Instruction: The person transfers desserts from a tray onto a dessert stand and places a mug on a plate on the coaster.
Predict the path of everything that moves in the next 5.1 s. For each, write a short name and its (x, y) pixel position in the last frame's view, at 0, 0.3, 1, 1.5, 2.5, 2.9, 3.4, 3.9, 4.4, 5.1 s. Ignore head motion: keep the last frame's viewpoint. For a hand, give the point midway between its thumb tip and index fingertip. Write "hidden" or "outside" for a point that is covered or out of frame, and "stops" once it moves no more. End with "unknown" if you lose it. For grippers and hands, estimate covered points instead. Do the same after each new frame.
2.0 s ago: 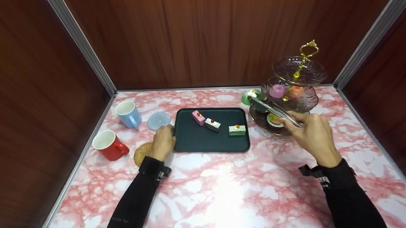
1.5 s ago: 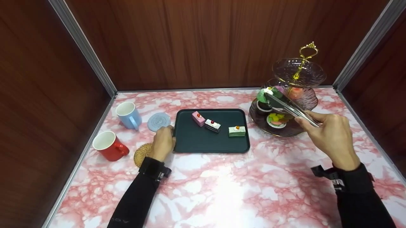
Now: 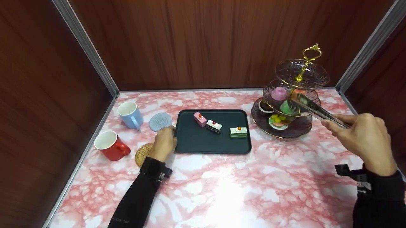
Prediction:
metal serving tongs: (319, 111) (319, 112) (317, 110) (303, 110) (274, 126) (266, 132) (265, 133) stops
right hand: (332, 119) (332, 119) (326, 117) (313, 113) (285, 125) (277, 133) (275, 136) (274, 137) stops

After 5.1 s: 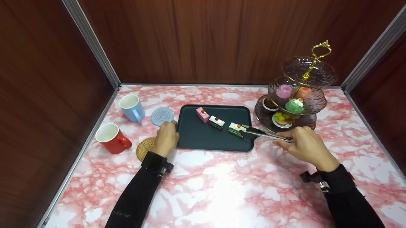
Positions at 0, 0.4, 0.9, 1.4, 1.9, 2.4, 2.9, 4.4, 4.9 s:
metal serving tongs: (267, 134) (266, 133) (269, 130) (274, 125) (283, 114) (290, 99) (306, 83) (323, 84) (325, 82)
green layered cake slice: (237, 130) (237, 129) (238, 123) (242, 113) (250, 98) (258, 78) (272, 62) (297, 63) (297, 67)
right hand: (277, 139) (277, 138) (280, 135) (284, 127) (292, 121) (302, 105) (317, 91) (335, 89) (338, 87)

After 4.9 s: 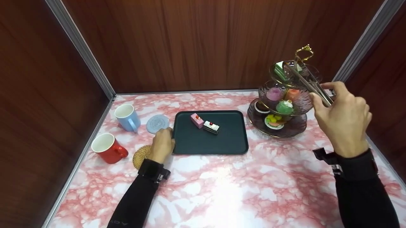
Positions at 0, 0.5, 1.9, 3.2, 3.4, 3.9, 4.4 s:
metal serving tongs: (309, 84) (294, 84) (234, 127) (243, 121) (250, 116) (273, 102) (292, 91)
chocolate layered cake slice: (211, 127) (211, 127) (211, 127) (219, 111) (227, 103) (248, 83) (269, 66)
right hand: (321, 87) (307, 90) (244, 129) (254, 125) (263, 119) (286, 110) (305, 101)

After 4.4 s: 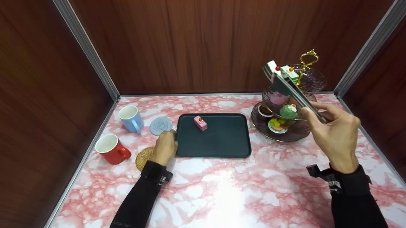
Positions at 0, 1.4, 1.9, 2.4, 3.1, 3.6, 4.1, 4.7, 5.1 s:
metal serving tongs: (297, 95) (351, 83) (337, 84) (331, 85) (339, 88) (331, 93) (297, 97) (255, 117) (237, 127)
chocolate layered cake slice: (273, 70) (337, 49) (318, 59) (303, 70) stops
right hand: (310, 106) (360, 95) (346, 93) (340, 90) (347, 95) (339, 100) (308, 105) (267, 122) (248, 131)

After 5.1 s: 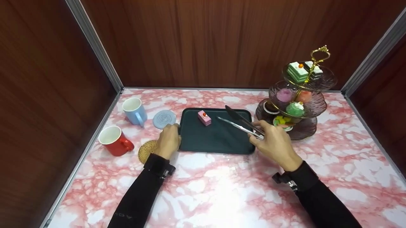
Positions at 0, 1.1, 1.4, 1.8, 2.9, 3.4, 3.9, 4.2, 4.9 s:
metal serving tongs: (242, 124) (224, 128) (225, 128) (229, 126) (250, 121) (277, 114) (308, 105) (330, 102) (352, 106)
pink layered cake slice: (204, 118) (204, 117) (205, 118) (207, 115) (221, 103) (248, 89) (281, 74) (300, 69) (320, 73)
right hand: (254, 128) (235, 131) (236, 131) (240, 130) (259, 125) (289, 122) (321, 116) (341, 114) (361, 116)

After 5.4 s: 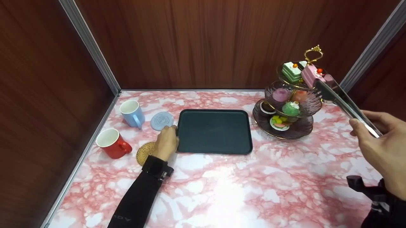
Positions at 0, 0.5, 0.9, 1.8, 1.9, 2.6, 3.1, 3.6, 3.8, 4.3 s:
metal serving tongs: (347, 106) (349, 105) (350, 104) (354, 103) (353, 103) (346, 99) (320, 99) (286, 107) (273, 110) (255, 119)
right hand: (356, 116) (358, 116) (360, 115) (362, 114) (362, 113) (356, 111) (330, 112) (298, 116) (287, 118) (267, 123)

